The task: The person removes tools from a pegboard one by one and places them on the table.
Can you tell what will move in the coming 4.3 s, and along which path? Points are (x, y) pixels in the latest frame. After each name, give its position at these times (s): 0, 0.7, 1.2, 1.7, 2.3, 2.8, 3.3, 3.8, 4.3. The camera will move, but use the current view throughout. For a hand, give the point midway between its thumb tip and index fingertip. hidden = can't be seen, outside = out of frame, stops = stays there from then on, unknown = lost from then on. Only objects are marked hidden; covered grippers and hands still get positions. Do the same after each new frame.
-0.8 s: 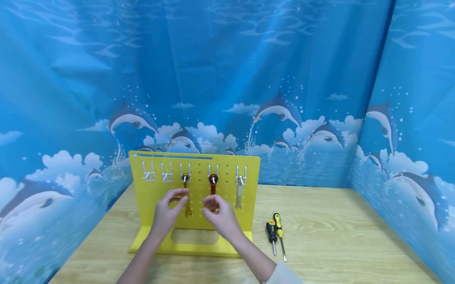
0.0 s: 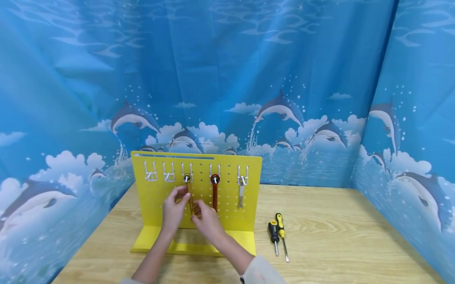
gold combination wrench: (190, 200) (190, 205) (194, 209) (214, 214) (242, 221) (262, 223) (276, 223) (285, 222) (291, 221)
left hand: (188, 191) (187, 195) (192, 200) (213, 205) (243, 211) (262, 214) (276, 212) (284, 210) (289, 208)
right hand: (191, 210) (192, 218) (196, 223) (215, 230) (241, 236) (260, 239) (274, 238) (284, 237) (292, 236)

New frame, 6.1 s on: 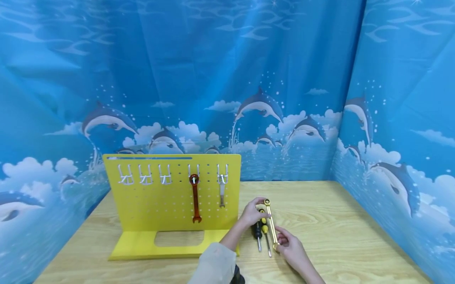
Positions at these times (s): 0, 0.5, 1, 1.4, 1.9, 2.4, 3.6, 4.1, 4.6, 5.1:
left hand: (269, 208) (268, 209) (269, 211) (268, 213) (268, 215) (268, 216) (268, 208) (265, 207) (235, 204) (193, 197)
right hand: (275, 238) (276, 240) (276, 241) (276, 242) (276, 242) (276, 243) (280, 232) (276, 221) (253, 215) (217, 212)

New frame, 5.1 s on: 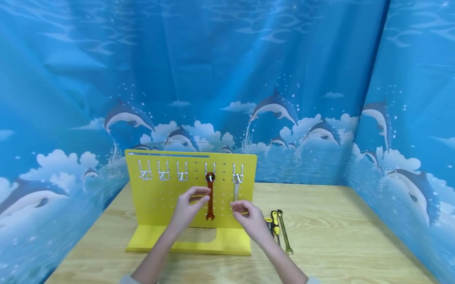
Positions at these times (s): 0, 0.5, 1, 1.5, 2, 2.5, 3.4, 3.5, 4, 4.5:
red combination wrench: (210, 197) (210, 197) (211, 200) (212, 202) (213, 204) (219, 209) (245, 213) (248, 214) (264, 215) (275, 214)
left hand: (209, 194) (207, 193) (210, 193) (210, 194) (212, 197) (218, 201) (246, 205) (249, 206) (264, 206) (275, 206)
right hand: (231, 210) (212, 211) (212, 217) (212, 221) (214, 224) (219, 229) (244, 234) (247, 235) (262, 235) (274, 235)

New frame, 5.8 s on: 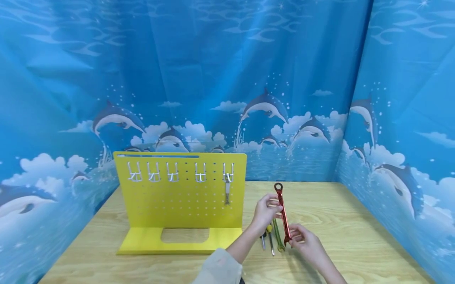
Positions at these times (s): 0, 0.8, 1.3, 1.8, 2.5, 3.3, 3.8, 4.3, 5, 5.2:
red combination wrench: (284, 215) (286, 219) (286, 222) (286, 224) (285, 225) (285, 228) stops
left hand: (282, 203) (281, 202) (281, 205) (282, 206) (280, 210) (278, 213) (280, 213) (279, 212) (277, 205) (274, 206)
right hand: (288, 236) (290, 237) (290, 241) (289, 242) (289, 243) (288, 244) (289, 244) (292, 242) (293, 231) (289, 224)

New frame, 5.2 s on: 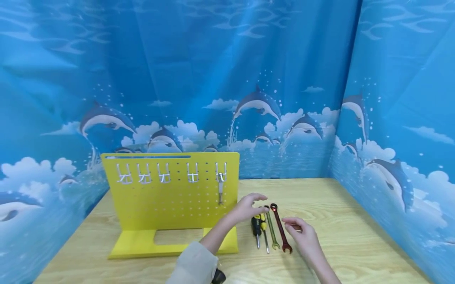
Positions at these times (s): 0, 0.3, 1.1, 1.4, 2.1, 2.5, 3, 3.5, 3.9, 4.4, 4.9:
small silver wrench: (220, 190) (220, 190) (220, 190) (223, 191) (224, 194) (225, 196) (230, 199) (244, 199) (256, 202) (270, 205) (277, 207)
left hand: (268, 204) (259, 206) (219, 192) (220, 191) (223, 188) (223, 193) (227, 192) (242, 188) (254, 188) (269, 190) (276, 192)
right hand: (284, 222) (273, 215) (231, 202) (225, 201) (223, 208) (223, 212) (228, 216) (242, 217) (257, 217) (271, 218) (280, 220)

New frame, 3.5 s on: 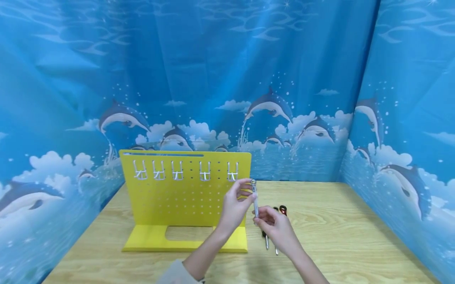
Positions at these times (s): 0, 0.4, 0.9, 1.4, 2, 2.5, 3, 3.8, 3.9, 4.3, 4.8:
small silver wrench: (255, 200) (267, 203) (281, 206) (287, 209) (293, 212) (296, 216) (297, 221) (298, 227) (298, 227) (298, 229) (298, 231)
left hand: (254, 188) (266, 189) (280, 191) (287, 194) (292, 196) (294, 202) (294, 208) (295, 213) (295, 214) (294, 215) (293, 218)
right hand: (253, 217) (268, 217) (282, 219) (290, 222) (296, 223) (298, 227) (300, 232) (302, 238) stops

